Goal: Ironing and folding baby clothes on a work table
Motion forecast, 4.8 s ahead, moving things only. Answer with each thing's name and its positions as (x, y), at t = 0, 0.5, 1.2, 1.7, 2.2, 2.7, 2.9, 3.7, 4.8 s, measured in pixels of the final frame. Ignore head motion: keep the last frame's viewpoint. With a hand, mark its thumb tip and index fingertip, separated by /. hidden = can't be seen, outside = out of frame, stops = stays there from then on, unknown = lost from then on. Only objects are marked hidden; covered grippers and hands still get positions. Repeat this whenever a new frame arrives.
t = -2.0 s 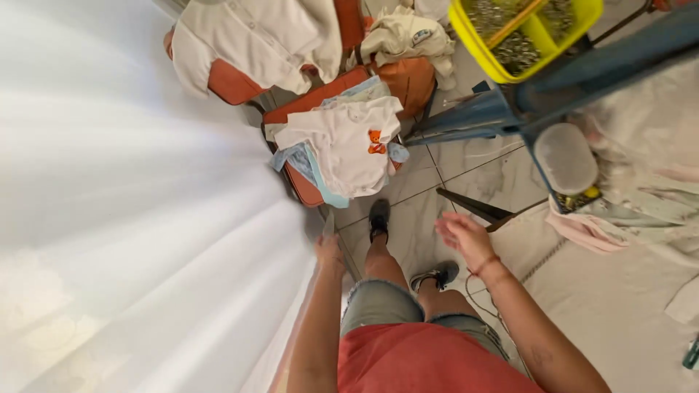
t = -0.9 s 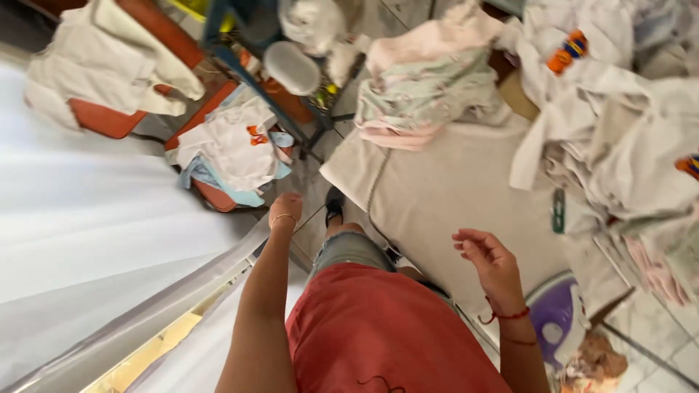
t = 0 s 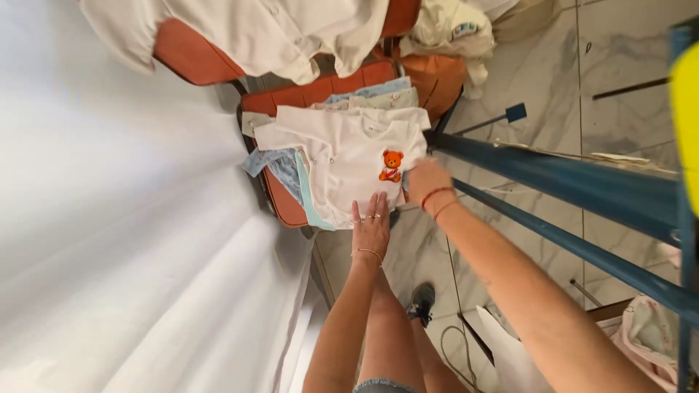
white snap-front onesie with red bear: (355, 158) (350, 156) (353, 160) (343, 168) stops
left hand: (380, 225)/(386, 204) (370, 211)/(369, 212) (367, 212)/(359, 171) outside outside outside outside outside outside
right hand: (416, 176)/(422, 172) (396, 126)/(397, 117) (382, 228)/(384, 220) outside outside outside outside outside outside

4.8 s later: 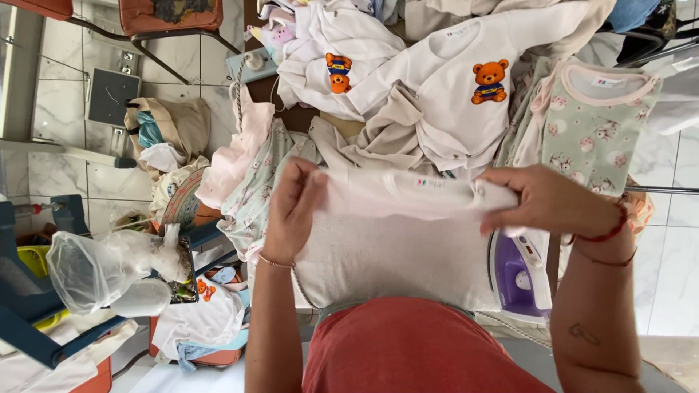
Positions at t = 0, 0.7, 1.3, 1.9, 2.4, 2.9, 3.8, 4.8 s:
white onesie with teal striped pocket: (410, 196) (432, 302) (386, 222) (389, 225) (443, 209) (433, 55) stops
beige baby garment: (382, 136) (382, 136) (382, 136) (382, 136) (382, 136) (367, 129) (495, 54) (473, 88)
white onesie with blue-shirted bear: (336, 68) (336, 68) (336, 68) (336, 68) (336, 68) (336, 68) (336, 70) outside
left hand: (320, 178)/(319, 184) (290, 301)/(293, 301) (343, 272)/(337, 257) (347, 272)/(344, 265) (378, 266)/(384, 260) (362, 148)/(357, 145) (352, 97)/(352, 100) (388, 91)/(359, 72)
right hand: (480, 223)/(473, 189) (545, 299)/(537, 285) (424, 276)/(426, 265) (418, 265)/(418, 258) (451, 205)/(459, 180) (429, 136)/(447, 92) (469, 104)/(510, 58) outside

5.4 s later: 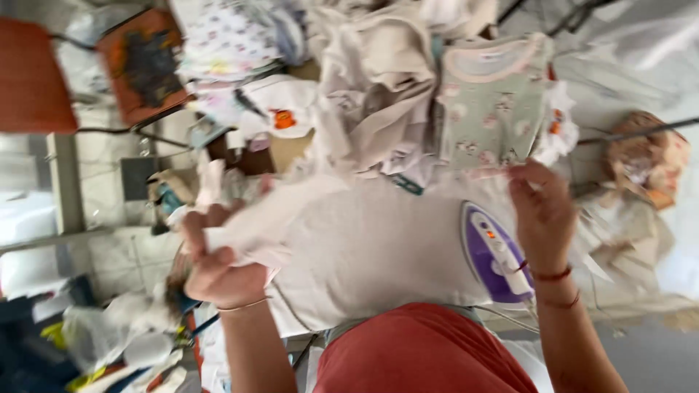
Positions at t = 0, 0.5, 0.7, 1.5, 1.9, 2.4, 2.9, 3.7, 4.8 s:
white baby top with orange bear: (273, 224) (316, 314) (330, 292) outside hidden hidden hidden hidden hidden
white long-sleeved onesie with red bear: (284, 109) (284, 109) (284, 109) (284, 109) (284, 109) (265, 113) (361, 257) (376, 279) (412, 195)
left hand: (224, 255)/(204, 242) (268, 382)/outside (262, 351)/outside (348, 302)/(358, 288) (303, 185)/(300, 170) (278, 160)/(278, 148) (354, 299)/(303, 253) (306, 285)/(323, 275) (272, 288)/(273, 283)
right hand: (513, 183)/(511, 174) (346, 248)/(348, 254) (406, 286)/(420, 295) outside (598, 176)/(611, 166) (373, 227)/(382, 193) (354, 220)/(369, 233) (408, 273)/(420, 294) (433, 160)/(432, 140)

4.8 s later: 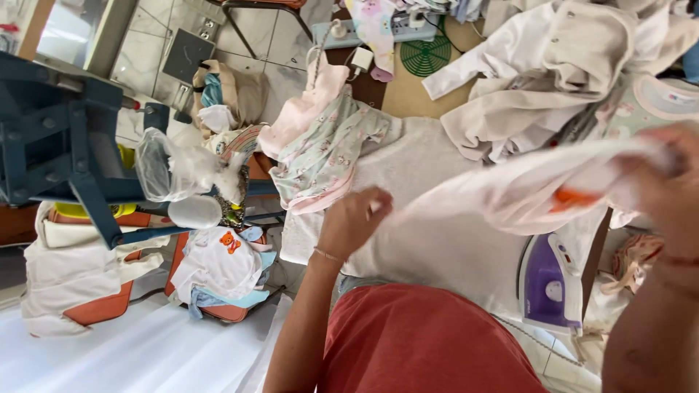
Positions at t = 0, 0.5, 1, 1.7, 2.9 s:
white long-sleeved onesie with red bear: (552, 188) (571, 53) (571, 53) (571, 53) hidden
pale pink baby garment: (304, 111) (317, 101) (337, 99) stops
crumpled green floral garment with pink trim: (328, 153) (343, 147) (350, 158) (328, 162) (328, 162)
left hand: (388, 207)/(389, 203) (349, 127)/(318, 96) (356, 145)/(337, 110) (408, 160)/(423, 132) (421, 226)/(411, 192)
right hand: (622, 161)/(639, 142) (519, 116)/(528, 98) (464, 158)/(462, 145) (456, 139)/(455, 124) (436, 212)/(449, 207)

